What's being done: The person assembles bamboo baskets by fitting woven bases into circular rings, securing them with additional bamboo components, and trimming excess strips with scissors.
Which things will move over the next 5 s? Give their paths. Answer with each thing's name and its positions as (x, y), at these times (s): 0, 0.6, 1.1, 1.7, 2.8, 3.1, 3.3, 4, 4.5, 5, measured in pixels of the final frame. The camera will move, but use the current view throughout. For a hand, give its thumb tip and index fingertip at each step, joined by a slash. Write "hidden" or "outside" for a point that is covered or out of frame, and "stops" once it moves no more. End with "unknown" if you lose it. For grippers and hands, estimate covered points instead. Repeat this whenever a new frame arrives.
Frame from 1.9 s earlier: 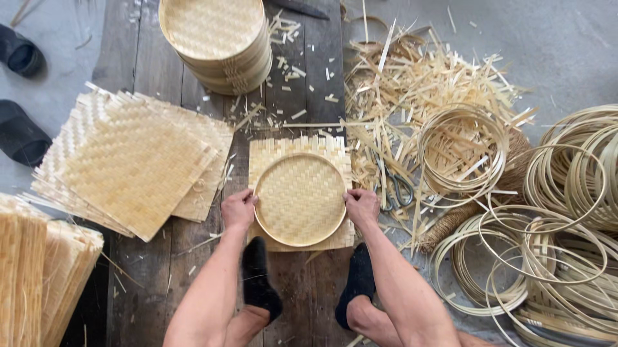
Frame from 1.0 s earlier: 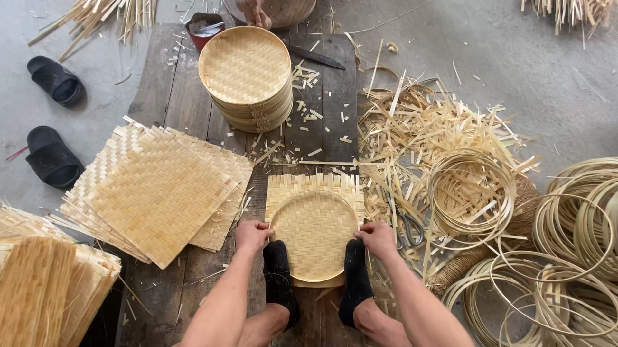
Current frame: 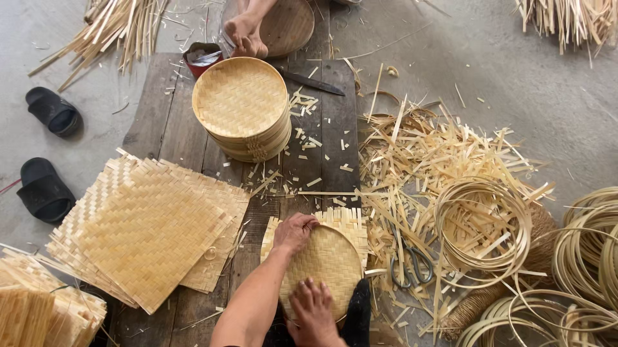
round woven bamboo basket with ring rim: (322, 269) (315, 276) (313, 280) (314, 281) (308, 271) (314, 279) (313, 278) (315, 279) (317, 280) (320, 286)
round wooden mold with block base: hidden hidden hidden hidden (309, 273) (313, 280) (312, 281) (315, 282) (317, 283) (320, 288)
metal scissors: (408, 259) (408, 259) (408, 259) (408, 259) (408, 259) (411, 266) (406, 272) (410, 306) (384, 284) (386, 282)
left hand: (316, 223)/(317, 221) (319, 222)/(310, 233) (315, 220)/(309, 226) (275, 238)/(279, 251) (296, 333)/(295, 317) (339, 313)/(311, 250) (344, 289)/(302, 248) (337, 308)/(319, 253) (346, 303)/(311, 255) (335, 321)/(327, 258)
right hand: (290, 316)/(292, 294) (330, 221)/(330, 222) (341, 226)/(343, 226) (277, 235)/(298, 240) (395, 290)/(407, 279) (392, 283)/(409, 267) (392, 283)/(409, 271) (388, 318)/(401, 310) (377, 295)/(393, 300) (372, 285)/(387, 278)

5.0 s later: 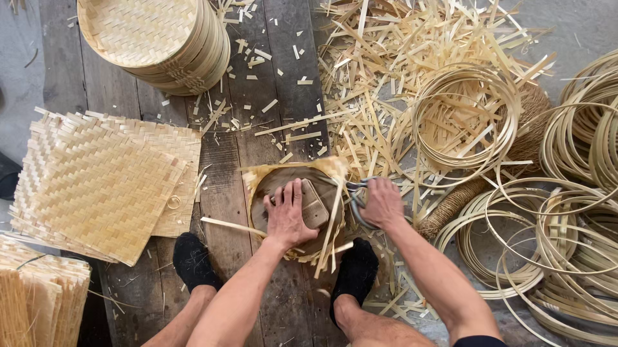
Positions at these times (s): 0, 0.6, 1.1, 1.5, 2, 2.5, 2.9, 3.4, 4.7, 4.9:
round woven bamboo basket with ring rim: (295, 207) (292, 211) (298, 208) (296, 210) (293, 213) (293, 214) (289, 217) (290, 220) (292, 213) (294, 215)
left hand: (316, 236)/(298, 179) (310, 243)/(301, 181) (315, 233)/(289, 178) (307, 243)/(303, 181) (296, 252)/(311, 191) (325, 224)/(278, 186) (313, 234)/(282, 183) (307, 248)/(300, 190) (316, 236)/(301, 188) (314, 242)/(309, 192)
right hand: (354, 196)/(371, 187) (361, 201)/(369, 193) (369, 192)/(374, 188) (373, 197)/(375, 191) (366, 206)/(371, 196) (357, 200)/(370, 192) (358, 202)/(371, 197) (360, 200)/(374, 194) (355, 200)/(373, 195) (353, 194)/(363, 183)

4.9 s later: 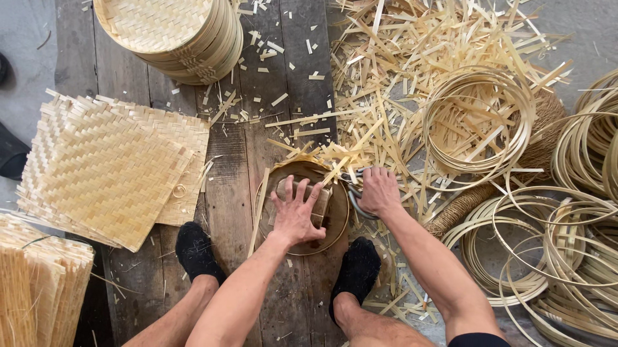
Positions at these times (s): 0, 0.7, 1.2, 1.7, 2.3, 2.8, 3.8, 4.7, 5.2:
round woven bamboo basket with ring rim: (302, 206) (300, 207) (299, 211) (300, 210) (303, 214) (305, 213) (308, 200) (315, 187) (239, 180)
round wooden mold with block base: (302, 207) (303, 204) (306, 208) (311, 205) (319, 206) (316, 205) (311, 202) (342, 211) (317, 202)
metal scissors: (353, 188) (365, 187) (366, 197) (387, 182) (398, 175) stops
left hand: (321, 234)/(318, 184) (336, 213)/(290, 175) (324, 233)/(310, 183) (316, 236)/(317, 188) (314, 166)/(307, 166) (263, 185)/(258, 186) (287, 232)/(290, 230) (291, 199)/(291, 175) (166, 158)/(184, 161)
right hand: (361, 188)/(372, 177) (376, 192)/(381, 183) (366, 193)/(377, 182) (393, 183)/(399, 181) (346, 203)/(348, 205) (346, 216)/(349, 217) (343, 223)/(341, 228) (349, 205)/(346, 187) (353, 192)/(328, 187)

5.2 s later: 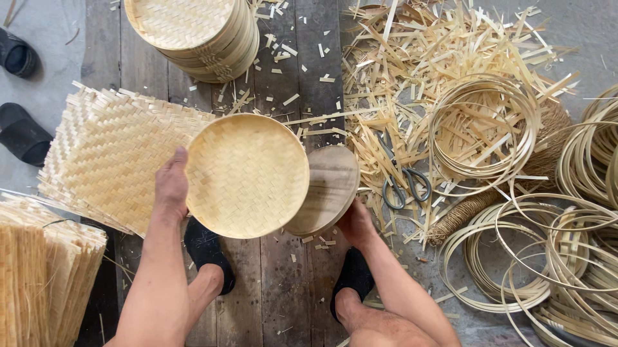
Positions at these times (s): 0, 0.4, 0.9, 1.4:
round woven bamboo basket with ring rim: (246, 176) (281, 197) (292, 188) (302, 151)
round wooden mold with block base: (323, 190) (337, 218) (274, 224) (274, 224)
left hand: (178, 151)/(195, 155) (237, 156)/(244, 159) (339, 197)/(323, 172) (274, 192)/(283, 182)
right hand: (356, 193)/(332, 188) (363, 221)/(363, 209) (344, 238)/(341, 231) (346, 238)/(344, 233)

